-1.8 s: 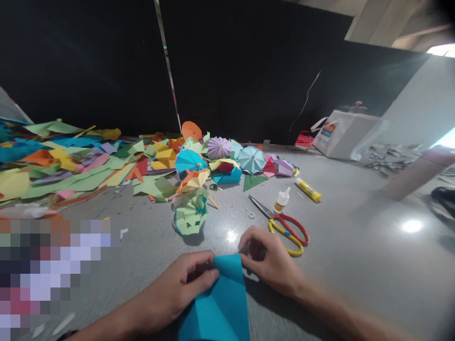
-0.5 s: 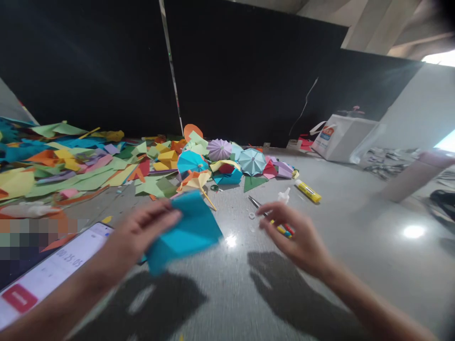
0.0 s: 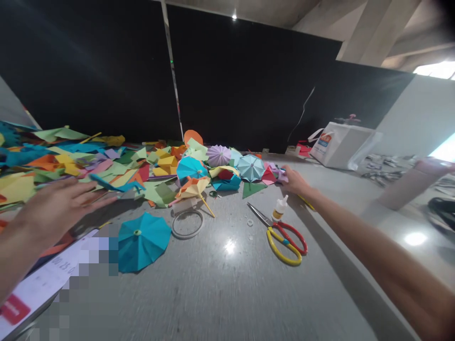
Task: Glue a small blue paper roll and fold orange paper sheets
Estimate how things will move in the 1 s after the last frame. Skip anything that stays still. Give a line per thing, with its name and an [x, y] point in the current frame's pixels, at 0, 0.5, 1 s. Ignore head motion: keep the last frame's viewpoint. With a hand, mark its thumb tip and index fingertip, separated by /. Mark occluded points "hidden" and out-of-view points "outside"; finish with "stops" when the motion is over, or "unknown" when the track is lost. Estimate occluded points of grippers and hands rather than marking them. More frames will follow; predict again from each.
folded blue paper: [149, 226] [105, 207] [105, 207]
creased purple paper: [272, 188] [257, 205] [208, 228]

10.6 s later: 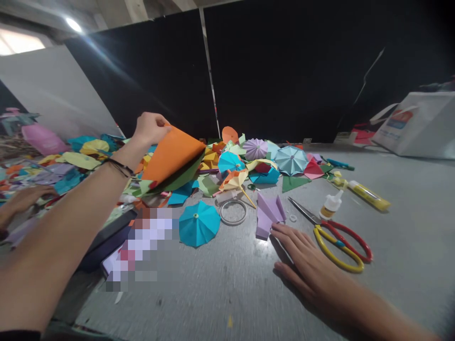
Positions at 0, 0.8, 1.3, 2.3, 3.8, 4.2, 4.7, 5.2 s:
creased purple paper: [269, 214] [269, 214] [269, 214] [269, 214] [264, 233] [264, 228] stops
large orange paper sheet: [173, 155] [179, 104] [296, 202] [289, 296] [261, 327] [257, 318] stops
left hand: [176, 124]/[171, 124] [172, 82]/[161, 83] outside outside [287, 293]/[283, 300] [266, 263]/[279, 247] [265, 262]/[276, 251] [269, 265]/[283, 259]

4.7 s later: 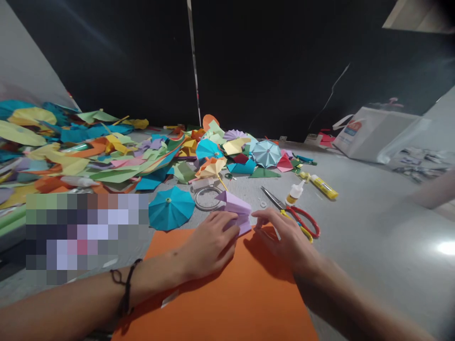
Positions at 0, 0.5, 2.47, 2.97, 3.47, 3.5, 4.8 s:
large orange paper sheet: [219, 292] [222, 290] hidden [218, 285] [247, 261] [246, 259] [256, 266]
right hand: [263, 228]/[253, 219] [251, 235]/[242, 215] [255, 240]/[250, 215] [293, 311]/[278, 315] [359, 267]/[316, 244] [361, 266]/[318, 244] [339, 235]/[322, 233]

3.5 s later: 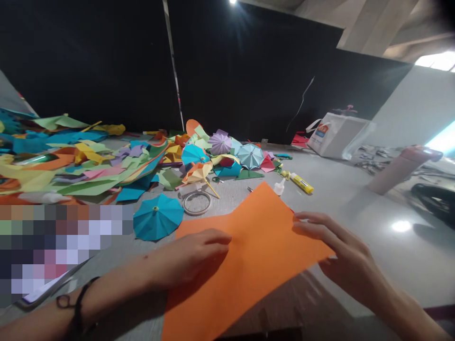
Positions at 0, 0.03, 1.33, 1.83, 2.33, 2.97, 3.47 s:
large orange paper sheet: [238, 258] [238, 256] [247, 259] [255, 242] [225, 249] [246, 249] [252, 247]
left hand: [213, 262]/[235, 259] [213, 262]/[235, 259] [180, 326]/outside [219, 317]/[231, 286] [226, 326]/[223, 300] [229, 304]/[235, 281] [230, 304]/[238, 282]
right hand: [330, 247]/[296, 233] [331, 246]/[297, 232] [314, 223]/[301, 223] [317, 226]/[302, 201] [281, 250]/[274, 224] [267, 219]/[262, 207] [294, 231]/[283, 222]

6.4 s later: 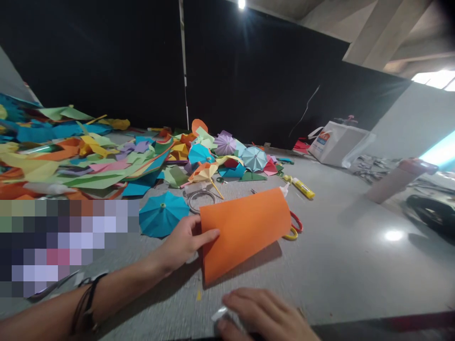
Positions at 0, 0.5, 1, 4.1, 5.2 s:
large orange paper sheet: [243, 230] [245, 230] [250, 240] [260, 261] [253, 265]
left hand: [227, 230]/[222, 227] [228, 230]/[225, 228] [229, 237]/[227, 231] [219, 233]/[189, 249] [221, 244]/[208, 252]

